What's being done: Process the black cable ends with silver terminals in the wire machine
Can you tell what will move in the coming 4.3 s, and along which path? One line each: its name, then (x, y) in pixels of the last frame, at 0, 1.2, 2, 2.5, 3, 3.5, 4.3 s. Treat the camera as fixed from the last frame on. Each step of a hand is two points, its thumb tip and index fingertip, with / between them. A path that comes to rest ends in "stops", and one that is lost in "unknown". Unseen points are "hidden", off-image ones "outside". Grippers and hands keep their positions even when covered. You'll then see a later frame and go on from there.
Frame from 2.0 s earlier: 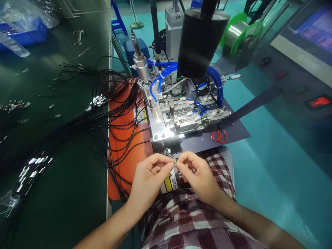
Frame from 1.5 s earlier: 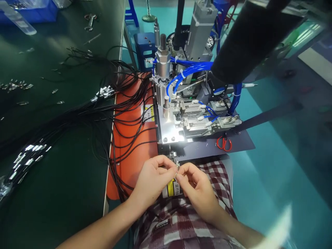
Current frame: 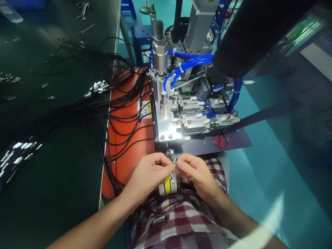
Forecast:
black cable with thin colored wire ends: (175, 164) (178, 169) (182, 181) (179, 171) (178, 167) stops
left hand: (178, 165)/(171, 170) (181, 169)/(174, 175) (186, 182)/(177, 182) (183, 173)/(175, 175) (180, 168)/(174, 173) (180, 168)/(173, 173) (181, 168)/(174, 170)
right hand: (177, 161)/(181, 169) (179, 169)/(179, 170) (182, 178)/(181, 180) (179, 171)/(182, 173) (179, 165)/(181, 170) stops

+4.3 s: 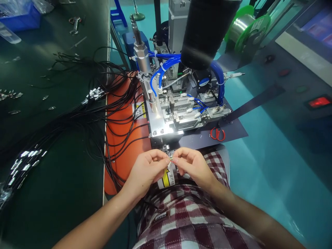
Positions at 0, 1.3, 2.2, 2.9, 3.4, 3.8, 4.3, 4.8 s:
black cable with thin colored wire ends: (171, 159) (169, 157) (167, 148) stops
left hand: (173, 159)/(168, 163) (172, 157)/(166, 162) (159, 151)/(164, 153) (158, 154)/(166, 148) stops
right hand: (170, 159)/(174, 161) (169, 157)/(170, 158) (171, 144)/(174, 150) (169, 144)/(172, 149) stops

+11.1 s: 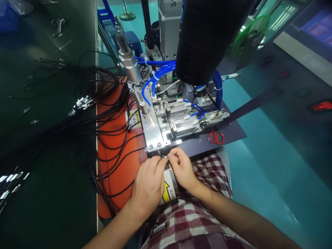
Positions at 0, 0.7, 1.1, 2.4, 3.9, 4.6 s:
black cable with thin colored wire ends: (167, 158) (160, 164) (167, 161) (135, 155) stops
left hand: (161, 169)/(167, 161) (146, 184)/(147, 166) (160, 172)/(167, 161) (139, 189)/(140, 168) (168, 185)/(172, 185) (170, 182)/(174, 172)
right hand: (169, 155)/(170, 159) (169, 154)/(170, 159) (169, 154)/(170, 159) (195, 155)/(192, 159) (175, 184)/(175, 179) (175, 175)/(175, 178)

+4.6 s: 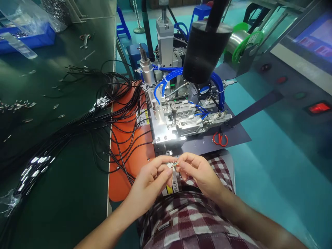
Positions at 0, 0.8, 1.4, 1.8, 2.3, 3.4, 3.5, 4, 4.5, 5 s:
black cable with thin colored wire ends: (174, 165) (170, 166) (172, 165) (172, 166) (172, 169) (171, 166) (171, 166) (172, 165) (171, 166) (173, 155)
left hand: (174, 168)/(178, 162) (172, 164)/(170, 169) (172, 165)/(172, 168) (170, 167)/(171, 169) (171, 169)/(171, 171) (173, 167)/(170, 173) (173, 167)/(170, 172) (173, 166)/(170, 172) (174, 168)/(170, 174) (167, 160)/(172, 159)
right hand: (178, 162)/(179, 167) (171, 170)/(173, 177) (176, 162)/(176, 164) (173, 164)/(173, 166) (173, 166)/(174, 168) (173, 164)/(173, 165) (173, 165)/(173, 168) (175, 162)/(175, 167) (173, 166)/(178, 176) (177, 151)/(181, 158)

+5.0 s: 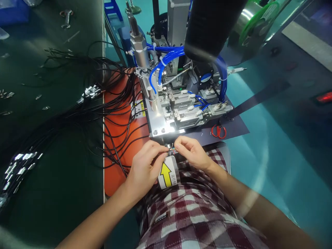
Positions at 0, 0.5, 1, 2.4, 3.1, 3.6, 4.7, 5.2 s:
left hand: (164, 155)/(170, 154) (161, 154)/(168, 148) stops

